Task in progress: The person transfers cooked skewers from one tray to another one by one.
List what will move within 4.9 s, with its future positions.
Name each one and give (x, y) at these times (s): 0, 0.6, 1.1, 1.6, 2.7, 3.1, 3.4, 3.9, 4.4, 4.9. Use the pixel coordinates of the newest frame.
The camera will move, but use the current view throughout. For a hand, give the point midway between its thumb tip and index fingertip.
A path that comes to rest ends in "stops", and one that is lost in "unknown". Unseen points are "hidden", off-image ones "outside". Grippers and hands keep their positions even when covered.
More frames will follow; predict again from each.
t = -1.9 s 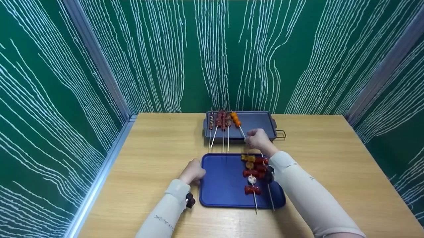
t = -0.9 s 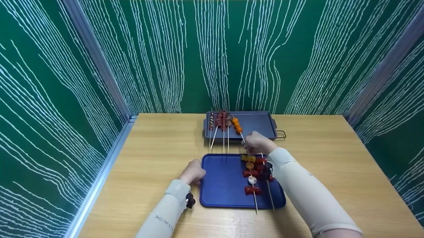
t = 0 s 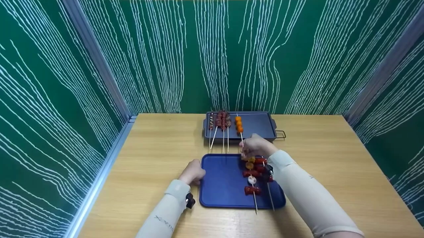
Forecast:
skewer with three orange balls: (240, 129) (241, 127) (241, 127) (241, 129) (245, 136) (245, 140) (246, 143) (246, 149) (244, 154) (244, 159)
right hand: (250, 147) (251, 145) (251, 146) (250, 150) (253, 159) (252, 163) (254, 166) (254, 172) (254, 178) (253, 182)

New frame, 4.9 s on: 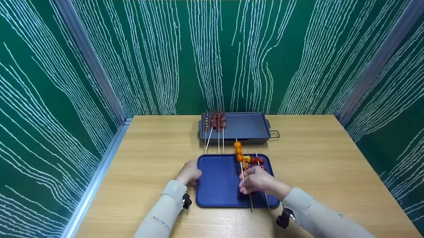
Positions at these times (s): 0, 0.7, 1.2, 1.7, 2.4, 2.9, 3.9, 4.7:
skewer with three orange balls: (239, 158) (238, 166) (237, 172) (236, 172) (235, 173) (234, 174) stops
right hand: (249, 181) (248, 190) (248, 195) (246, 193) (246, 193) (248, 194) (246, 192) (242, 175)

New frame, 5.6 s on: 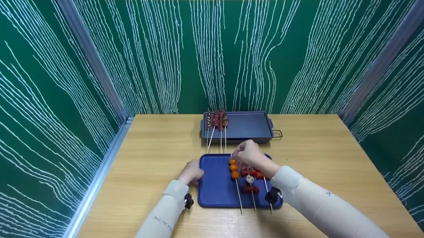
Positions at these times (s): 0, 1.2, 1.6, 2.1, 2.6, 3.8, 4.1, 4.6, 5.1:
right hand: (242, 156) (238, 145) (238, 143) (237, 142) (236, 144) (236, 144) (237, 147) stops

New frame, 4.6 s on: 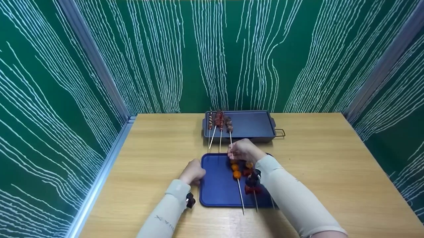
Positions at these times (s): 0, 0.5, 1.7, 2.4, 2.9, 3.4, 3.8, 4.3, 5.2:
skewer with brown meat chunks: (230, 128) (233, 127) (240, 123) (240, 125) (239, 129) (239, 132) (237, 139) (235, 148) (230, 163)
right hand: (238, 149) (240, 148) (247, 147) (247, 150) (248, 155) (247, 161) (247, 168) (246, 176) (242, 190)

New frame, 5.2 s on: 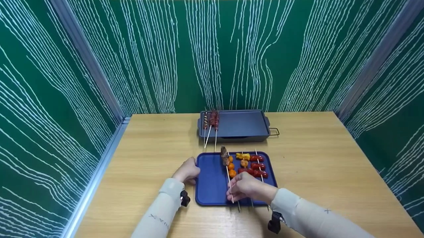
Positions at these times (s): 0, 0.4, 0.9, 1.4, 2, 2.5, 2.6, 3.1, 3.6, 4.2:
left hand: (205, 168) (206, 168) (206, 168) (206, 168) (205, 167) (206, 167) (206, 168) (206, 161) (213, 150) (211, 138)
right hand: (237, 188) (235, 193) (234, 195) (236, 193) (237, 193) (241, 185) (243, 181) (262, 171) (282, 175) (284, 178)

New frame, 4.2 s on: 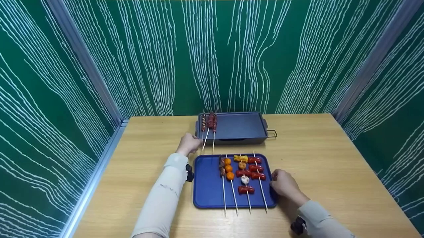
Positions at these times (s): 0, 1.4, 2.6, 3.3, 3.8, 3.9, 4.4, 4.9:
thin skewer with dark and pale striped pieces: (203, 127) (204, 127) (202, 123) (199, 123) (198, 126) (198, 128) (197, 132) (197, 139)
left hand: (208, 141) (212, 143) (213, 139) (211, 141) (210, 146) (210, 148) (209, 152) (208, 159)

